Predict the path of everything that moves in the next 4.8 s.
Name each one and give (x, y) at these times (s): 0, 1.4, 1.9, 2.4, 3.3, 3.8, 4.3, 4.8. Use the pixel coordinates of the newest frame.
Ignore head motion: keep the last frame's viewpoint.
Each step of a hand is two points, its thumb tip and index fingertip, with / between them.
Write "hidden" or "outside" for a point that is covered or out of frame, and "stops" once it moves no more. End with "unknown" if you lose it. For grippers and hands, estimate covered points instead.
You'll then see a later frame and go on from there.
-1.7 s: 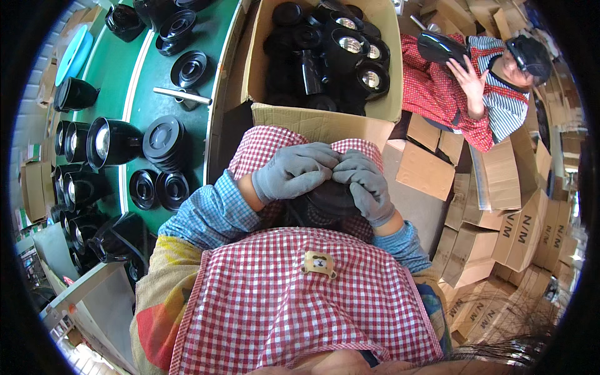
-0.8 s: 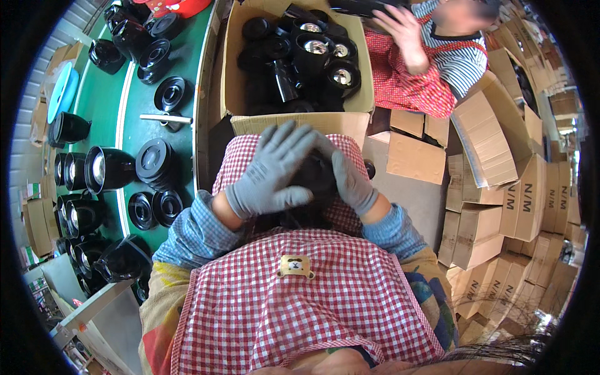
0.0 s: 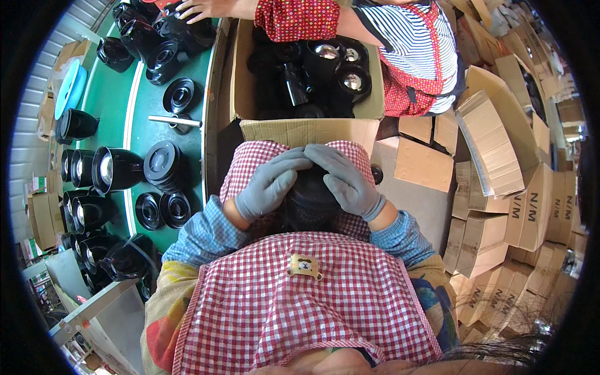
black thermos jug with round base cap: (310, 199) (293, 208) (308, 197) (304, 210) (300, 205) (304, 193) (305, 205) (315, 193)
left hand: (292, 175)/(309, 165) (330, 168)/(340, 162) (336, 160)/(341, 156) (347, 166)/(354, 160) (323, 161)/(329, 158) (325, 149)/(328, 136) (284, 200)/(289, 171) (163, 128)/(171, 115)
right hand: (325, 181)/(311, 152) (297, 223)/(274, 187) (276, 236)/(251, 199) (320, 209)/(293, 186) (326, 205)/(304, 185) (315, 162)/(308, 128) (308, 188)/(292, 161) (328, 165)/(321, 139)

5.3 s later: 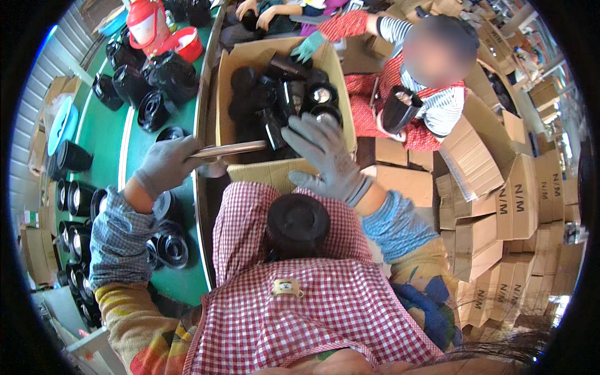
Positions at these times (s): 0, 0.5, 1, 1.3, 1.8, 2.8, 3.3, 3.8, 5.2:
black thermos jug with round base cap: (297, 228) (297, 228) (297, 228) (297, 228) (297, 228) (297, 228) (297, 228) (279, 216) (101, 110)
metal T-handle socket wrench: (220, 155) (301, 208) (300, 211) (298, 205) (293, 190) (300, 183) (351, 150) (359, 181) (290, 156)
left hand: (199, 160)/(194, 151) (284, 206)/(288, 190) (291, 204)/(298, 197) (296, 190)/(295, 191) (263, 152)/(262, 139) (286, 222)/(300, 218) (241, 235)/(247, 227) (248, 243)/(253, 233) (82, 125)/(76, 127)
right hand: (292, 177)/(288, 130) (321, 209)/(309, 188) (324, 228)/(316, 199) (318, 228)/(294, 197) (320, 168)/(275, 161) (306, 197)/(314, 196) (359, 159)/(352, 165) (366, 188)/(356, 191) (312, 165)/(312, 168)

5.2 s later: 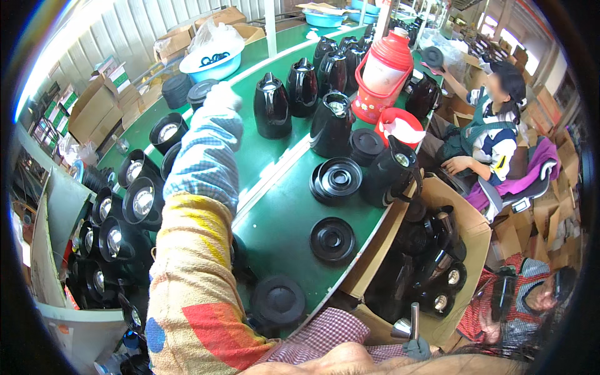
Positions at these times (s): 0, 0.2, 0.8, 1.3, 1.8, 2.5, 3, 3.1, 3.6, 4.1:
metal T-handle socket wrench: (410, 326) (408, 327) (420, 331) (458, 353) (424, 374) (411, 360) (438, 365) (427, 367) outside outside
black thermos jug with round base cap: (204, 97) (203, 105) (217, 114) (410, 355) outside outside outside stops
left hand: (235, 99)/(226, 92) (203, 108)/(197, 89) (220, 109)/(225, 95) (403, 365)/(419, 340) (356, 348)/(384, 340) outside/(358, 367) (388, 358)/(410, 341) (409, 367)/(437, 354) (396, 368)/(404, 358) (389, 364)/(398, 358)
right hand: (415, 339)/(411, 340) (415, 340)/(412, 341) (422, 346)/(416, 345) (439, 363)/(439, 353) outside/(409, 372) (397, 370)/(400, 358) outside/(437, 372) outside/(432, 370) outside outside

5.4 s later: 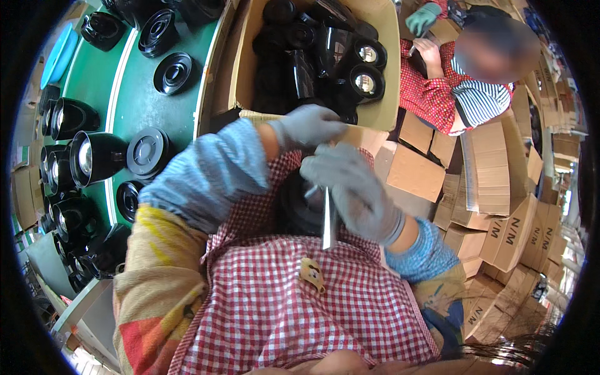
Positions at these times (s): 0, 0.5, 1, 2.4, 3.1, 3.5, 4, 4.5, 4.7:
metal T-handle socket wrench: (326, 202) (332, 188) (324, 192) (321, 186) (318, 173) (322, 178) (336, 182) (396, 157) (400, 164)
black thermos jug with round base cap: (305, 204) (305, 204) (305, 204) (305, 204) (305, 204) (305, 204) (299, 197) (294, 189) (290, 183)
left hand: (346, 130)/(336, 136) (305, 178)/(301, 170) (302, 213)/(292, 202) (323, 164)/(313, 166) (356, 256)/(368, 238) (362, 237)/(364, 228) (326, 232)/(335, 217) (263, 230)/(268, 224) (252, 211)/(255, 200)
right hand: (331, 197)/(310, 171) (356, 202)/(339, 172) (349, 192)/(327, 166) (327, 203)/(318, 183) (339, 187)/(328, 183) (307, 154)/(302, 154) (326, 145)/(337, 146) (409, 155)/(385, 157) (411, 164)/(390, 164)

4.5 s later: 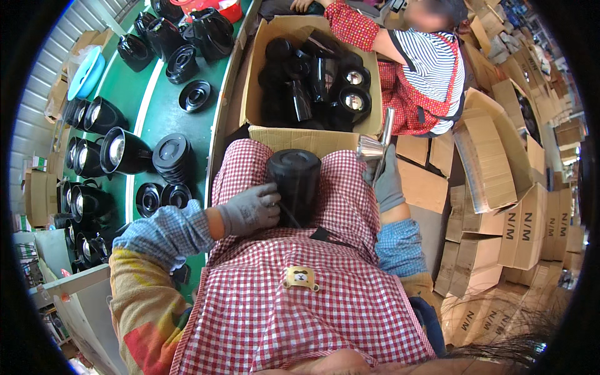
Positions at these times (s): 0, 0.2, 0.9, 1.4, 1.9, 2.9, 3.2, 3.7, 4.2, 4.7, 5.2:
metal T-handle socket wrench: (379, 147) (383, 152) (371, 144) (377, 158) (198, 126) (185, 124) stops
black thermos jug with round base cap: (293, 186) (290, 180) (116, 61) (127, 74) (123, 71) stops
black thermos jug with silver liner: (104, 116) (104, 116) (104, 116) (104, 116) (102, 119) (262, 125) (308, 185) (313, 205) (301, 185) (285, 169) (289, 177)
left hand: (267, 224)/(272, 220) (258, 206)/(260, 198) (123, 64)/(121, 68) (134, 71)/(133, 77) (97, 118)/(91, 115) (240, 154)/(239, 145) (308, 217)/(309, 202) (282, 225)/(288, 184) (291, 159)/(300, 147) (286, 166)/(299, 161) (295, 174)/(308, 171)
right hand: (391, 145)/(371, 151) (395, 153)/(376, 157) (384, 143)/(367, 153) (331, 73)/(323, 85) (201, 126)/(217, 126) (301, 118)/(306, 98) (328, 157)/(317, 142) (304, 177)/(288, 169) (310, 126)/(302, 124) (277, 94)/(284, 67) (274, 79)/(276, 69)

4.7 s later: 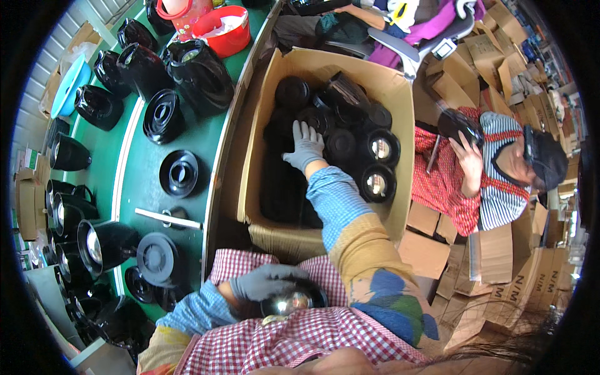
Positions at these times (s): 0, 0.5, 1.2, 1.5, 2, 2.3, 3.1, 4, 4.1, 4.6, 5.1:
black thermos jug with silver liner: (292, 300) (295, 303) (305, 339) (305, 339) (305, 339) (305, 339) (305, 339) (303, 348) stops
round black base cap: hidden (275, 128) (303, 295) (292, 349) (395, 246) (366, 292) (320, 326) (313, 334) (312, 333) (308, 336) (311, 332)
round black base cap: hidden (274, 131) (290, 324) (274, 368) (159, 312) (166, 332) stops
left hand: (293, 288)/(308, 277) (301, 293)/(315, 282) (281, 312)/(291, 265) (251, 364)/(274, 317) (152, 303)/(151, 285) (159, 296)/(145, 277) (306, 308)/(322, 304) (299, 329)/(313, 322) (299, 334)/(313, 324) (311, 347)/(316, 293) (313, 346)/(319, 297)
right hand: (284, 156)/(297, 120) (283, 140)/(287, 124) (301, 332)/(302, 325) (320, 349)/(327, 325) (401, 263)/(417, 243) (382, 307)/(385, 278) (328, 344)/(329, 323) (330, 327)/(319, 325) (331, 325)/(319, 320) (325, 342)/(320, 319) (325, 356)/(317, 323)

